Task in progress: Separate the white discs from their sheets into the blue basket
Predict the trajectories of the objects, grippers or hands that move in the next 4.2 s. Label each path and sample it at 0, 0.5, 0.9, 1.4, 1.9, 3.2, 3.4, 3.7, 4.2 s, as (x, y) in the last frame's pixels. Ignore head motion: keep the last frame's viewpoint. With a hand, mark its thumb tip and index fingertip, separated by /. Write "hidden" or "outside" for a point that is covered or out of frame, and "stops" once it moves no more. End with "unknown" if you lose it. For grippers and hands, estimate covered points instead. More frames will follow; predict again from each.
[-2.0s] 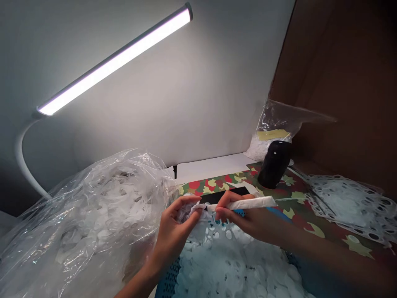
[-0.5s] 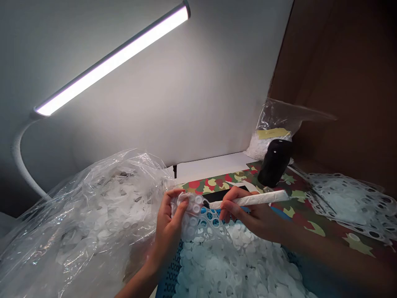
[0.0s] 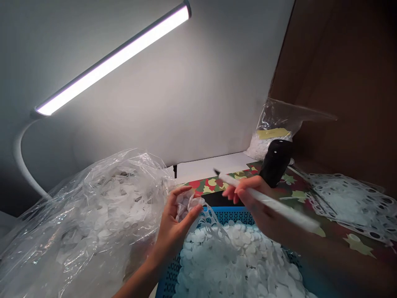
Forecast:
white craft knife: (264, 199) (243, 208) (244, 210) (256, 204) (255, 202) (230, 183) (229, 194) (226, 198) (226, 198)
perforated white disc sheet: (200, 215) (202, 218) (227, 243) (229, 232) (221, 229) (225, 221) (225, 221) (225, 227) (222, 227)
left hand: (200, 205)/(191, 190) (195, 203)/(187, 184) (214, 226)/(212, 225) (216, 230)/(226, 215) (215, 224)/(218, 208) (215, 227)/(221, 206) (214, 227)/(219, 208) (216, 226)/(216, 199) (216, 224)/(207, 192)
right hand: (238, 192)/(239, 196) (221, 214)/(231, 205) (225, 215)/(234, 208) (228, 198)/(228, 192) (226, 208)/(222, 216) (233, 186)/(245, 190) (234, 197)/(242, 196) (231, 194)/(223, 192) (222, 231)/(224, 226)

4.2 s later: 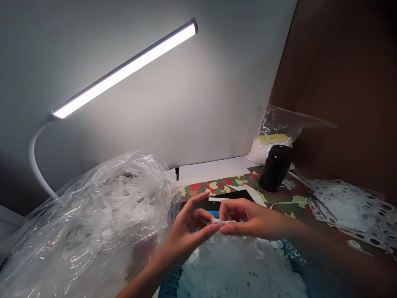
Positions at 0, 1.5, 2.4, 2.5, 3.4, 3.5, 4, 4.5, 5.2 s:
perforated white disc sheet: (223, 228) (244, 240) (242, 216) (243, 221) (238, 237) (239, 236) (237, 244) (246, 254) (245, 247)
left hand: (218, 225)/(209, 194) (208, 236)/(219, 234) (222, 246)/(221, 246) (225, 251)/(222, 249) (203, 238)/(218, 237) (205, 235)/(218, 232) (218, 238)/(228, 238) (221, 244)/(223, 251) (217, 245)/(221, 242)
right hand: (224, 232)/(226, 227) (221, 228)/(224, 231) (227, 194)/(230, 198) (226, 202)/(228, 205) (229, 233)/(225, 226) (229, 235)/(228, 232) (232, 241)/(231, 238) (228, 243)/(229, 245) (230, 228)/(235, 233)

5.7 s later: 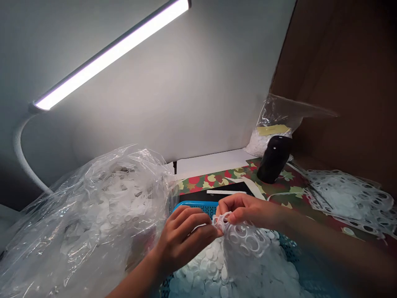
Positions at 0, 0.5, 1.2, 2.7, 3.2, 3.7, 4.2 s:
perforated white disc sheet: (241, 237) (231, 232) (235, 230) (220, 222) (218, 219) (218, 218) (219, 214)
left hand: (214, 232)/(216, 231) (220, 230)/(214, 229) (213, 228)/(203, 228) (209, 229)/(213, 228) (210, 223)/(209, 223) (214, 214)/(207, 222) (213, 216)/(209, 219)
right hand: (228, 222)/(230, 222) (227, 229)/(232, 226) (226, 213)/(230, 212) (222, 208)/(228, 210) (220, 210)/(226, 212) (216, 224)/(219, 224) (219, 214)/(227, 218)

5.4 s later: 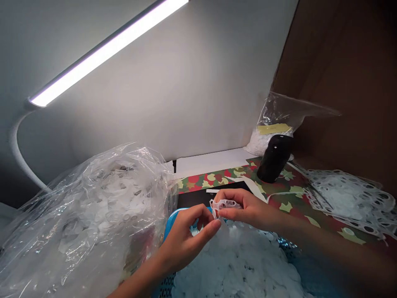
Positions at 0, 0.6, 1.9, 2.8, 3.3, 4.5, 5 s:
perforated white disc sheet: (226, 210) (238, 202) (221, 216) (226, 220) (226, 221) (221, 220) (218, 217)
left hand: (217, 221)/(210, 231) (195, 207)/(185, 226) (211, 220)/(203, 233) (216, 228)/(210, 239) (213, 228)/(211, 239) (212, 228)/(217, 245) (209, 222)/(206, 243)
right hand: (220, 213)/(221, 214) (234, 178)/(238, 184) (221, 226)/(223, 223) (220, 231)/(224, 230) (221, 230)/(226, 228) (219, 230)/(224, 228) (222, 226)/(219, 224)

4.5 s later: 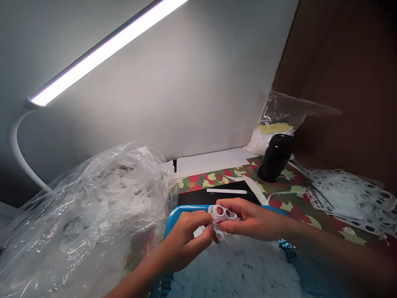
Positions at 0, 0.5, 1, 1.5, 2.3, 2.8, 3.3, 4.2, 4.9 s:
perforated white disc sheet: (222, 219) (218, 217) (223, 215) (219, 219) (220, 220) (221, 219) (215, 221) (216, 226) (217, 235)
left hand: (213, 227)/(218, 245) (209, 221)/(206, 242) (215, 226)/(210, 233) (219, 225)/(211, 221) (219, 229)/(211, 229) (220, 223)/(210, 223) (211, 216)/(196, 213) (205, 211)/(194, 214) (211, 219)/(197, 220)
right hand: (220, 230)/(224, 228) (222, 225)/(220, 223) (220, 228)/(225, 224) (221, 229)/(221, 228) (221, 231)/(224, 225) (225, 228)/(229, 223) (220, 223)/(221, 221) (240, 257)/(217, 232) (235, 255)/(227, 243)

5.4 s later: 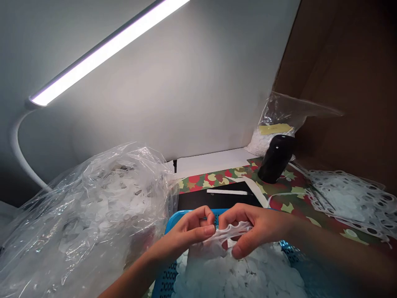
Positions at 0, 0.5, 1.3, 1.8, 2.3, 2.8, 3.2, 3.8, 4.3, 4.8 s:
white craft knife: (226, 191) (226, 191) (226, 191) (226, 191) (224, 194) (232, 160) hidden (233, 198) (228, 172) (230, 197)
perforated white disc sheet: (220, 238) (219, 230) (213, 211) stops
left hand: (215, 230)/(209, 229) (218, 235)/(213, 240) (212, 211)/(210, 218) (207, 204)/(191, 192) (209, 208)/(210, 202) (212, 210)/(212, 198) (213, 213)/(214, 200) (217, 218)/(220, 204) (213, 214)/(215, 202) (208, 209)/(206, 200)
right hand: (237, 263)/(227, 250) (224, 237)/(230, 239) (221, 208)/(221, 204) (235, 188)/(235, 188) (233, 195)/(235, 195) (236, 174)/(242, 178) (233, 196)/(231, 198) (225, 208)/(224, 211) (232, 177)/(247, 187) (233, 198)/(243, 198)

